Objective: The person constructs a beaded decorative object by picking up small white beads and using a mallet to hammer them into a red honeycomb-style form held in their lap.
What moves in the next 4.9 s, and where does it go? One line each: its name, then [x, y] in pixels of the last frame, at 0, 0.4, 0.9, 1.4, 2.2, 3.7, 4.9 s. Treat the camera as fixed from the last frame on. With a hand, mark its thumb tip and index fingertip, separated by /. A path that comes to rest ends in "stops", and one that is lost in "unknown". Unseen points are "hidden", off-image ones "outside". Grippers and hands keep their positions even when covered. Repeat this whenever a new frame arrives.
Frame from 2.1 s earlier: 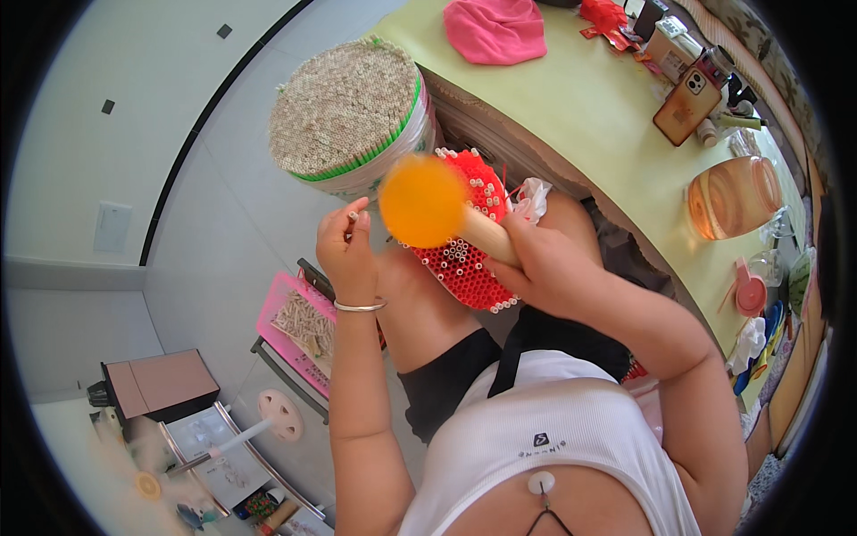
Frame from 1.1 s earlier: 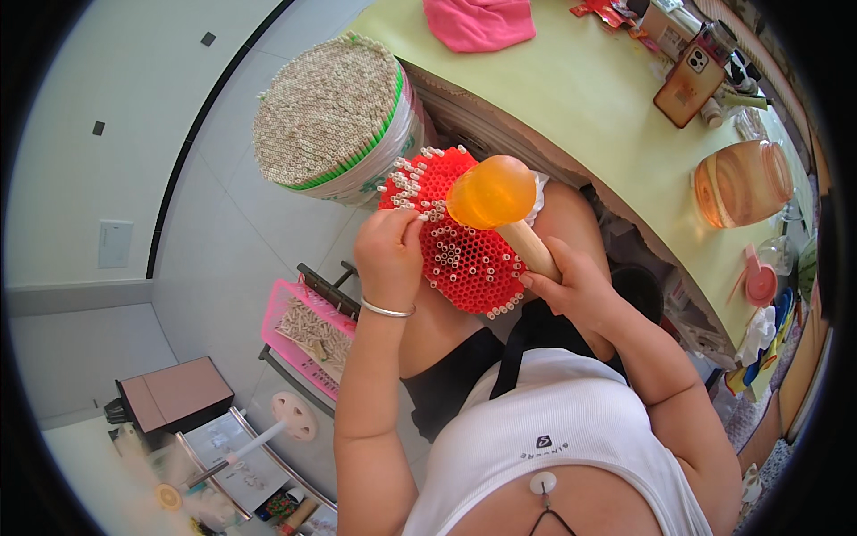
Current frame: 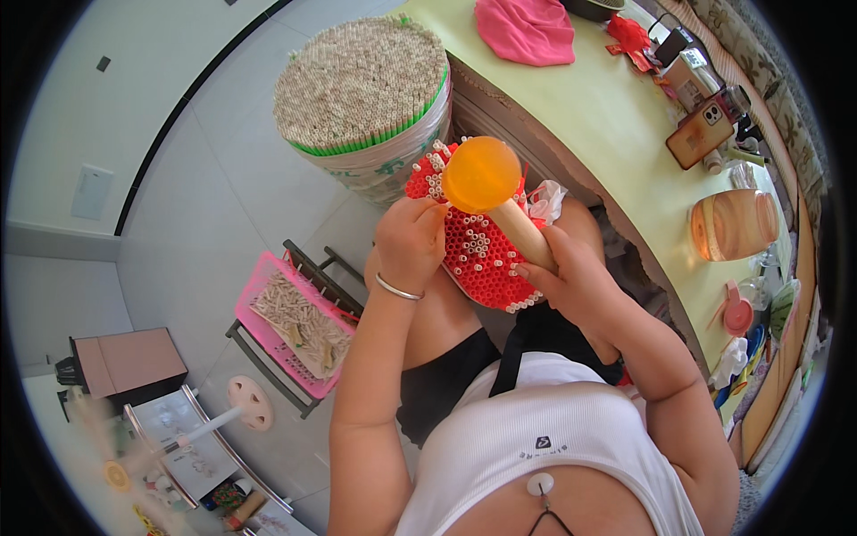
orange mallet with wooden handle: [499, 201] [524, 190] [539, 209] [532, 214] [540, 166] [528, 217] [541, 216]
small white tube beads: hidden hidden hidden hidden hidden [330, 254] [463, 192]
left hand: [441, 213]/[445, 211] [441, 208]/[443, 204] [451, 206]/[452, 209] [455, 207]/[456, 205] [314, 305]/[314, 312] [326, 255]/[333, 248] [457, 214]/[459, 193]
right hand: [518, 268]/[537, 252] [536, 259]/[552, 245] [543, 272]/[555, 269] [537, 278]/[551, 267] [547, 245]/[563, 225] [539, 275]/[548, 265] [552, 283]/[565, 267]

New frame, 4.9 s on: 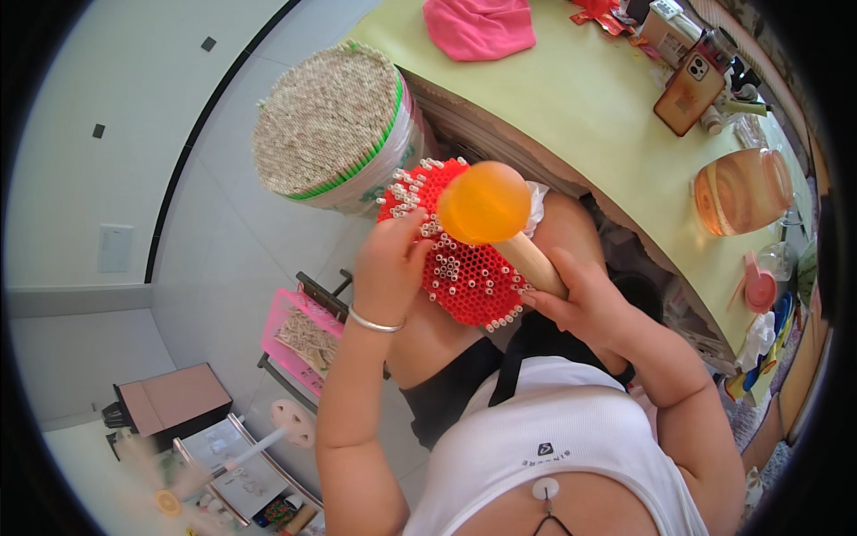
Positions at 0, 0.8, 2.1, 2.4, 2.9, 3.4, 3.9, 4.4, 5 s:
orange mallet with wooden handle: [505, 232] [538, 206] [538, 232] [538, 232] [506, 237] [531, 232] [544, 223] [528, 240] [516, 236]
small white tube beads: hidden hidden hidden hidden hidden hidden hidden [333, 330] [432, 255]
left hand: [426, 241]/[424, 220] [393, 273]/[386, 263] [434, 235]/[435, 232] [439, 235]/[437, 232] [429, 242]/[434, 240] [330, 331]/[323, 332] [356, 358]/[352, 358] [333, 330]/[333, 330] [430, 254]/[426, 249]
right hand: [523, 301]/[540, 280] [533, 282]/[539, 256] [538, 303]/[547, 284] [540, 303]/[549, 284] [523, 304]/[537, 277] [517, 289]/[537, 262] [552, 288]/[560, 281] [529, 296]/[539, 273] [524, 296]/[535, 281]

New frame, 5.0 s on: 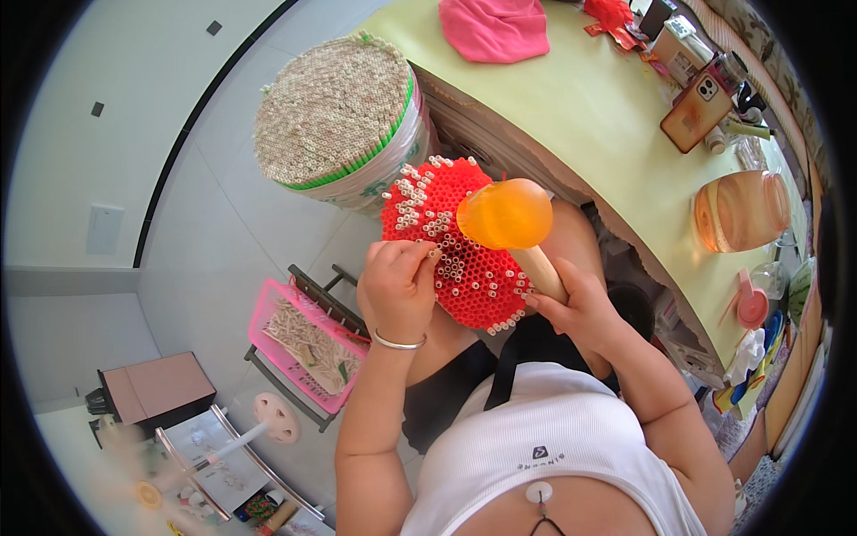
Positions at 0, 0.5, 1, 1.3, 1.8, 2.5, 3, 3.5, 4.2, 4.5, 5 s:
orange mallet with wooden handle: [521, 240] [512, 246] [514, 217] [515, 226] [508, 250] [511, 217] [519, 237] [518, 242] [451, 239] [474, 235] [523, 229]
small white tube beads: [435, 253] [433, 250] [382, 260] [414, 261] [436, 253] [428, 251] hidden hidden hidden hidden hidden
left hand: [433, 253]/[429, 248] [427, 252]/[426, 244] [386, 270]/[378, 259] [413, 266]/[407, 261] [427, 261]/[425, 262] [422, 258]/[420, 257] [425, 250]/[426, 249] [429, 256]/[428, 260] [327, 345]/[318, 346] [351, 347]/[342, 343] [324, 330]/[320, 330]
right hand: [526, 300]/[536, 285] [524, 313]/[540, 294] [523, 293]/[541, 272] [519, 301]/[535, 285] [521, 315]/[538, 295] [517, 294]/[540, 282] [529, 307]/[543, 295] [527, 310]/[545, 297] [491, 303]/[513, 280] [508, 298]/[524, 277] [534, 302]/[543, 287]

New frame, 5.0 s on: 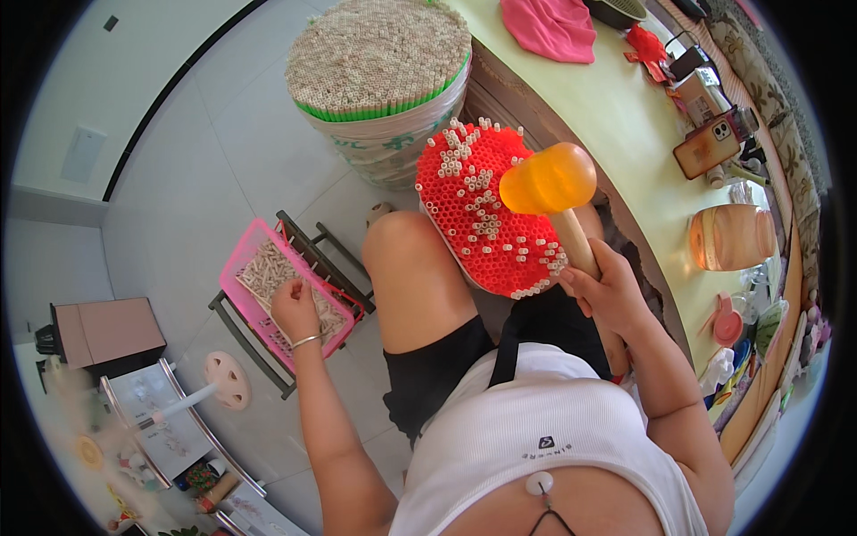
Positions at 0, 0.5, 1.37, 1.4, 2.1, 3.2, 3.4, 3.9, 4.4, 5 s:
orange mallet with wooden handle: [558, 204] [533, 221] [556, 198] [557, 200] [555, 217] [551, 233] [550, 240] [566, 226] [571, 219] [514, 199]
small white tube beads: [296, 287] [463, 208] [469, 194] [470, 194] hidden hidden hidden hidden hidden hidden
left hand: [309, 283]/[305, 282] [458, 216]/[454, 212] [454, 198]/[459, 194] [457, 194]/[463, 192] [473, 191]/[472, 196] [465, 199]/[469, 198] [461, 202]/[468, 197] [483, 193]/[486, 190] [478, 193]/[481, 193] [441, 209]/[433, 180]
right hand: [560, 273]/[566, 262] [541, 285]/[556, 269] [558, 268]/[572, 259] [559, 270]/[571, 262] [558, 282]/[574, 271] [553, 286]/[566, 273] [552, 287]/[564, 273] [563, 279]/[568, 264] [570, 282]/[576, 273] [540, 260]/[555, 244]

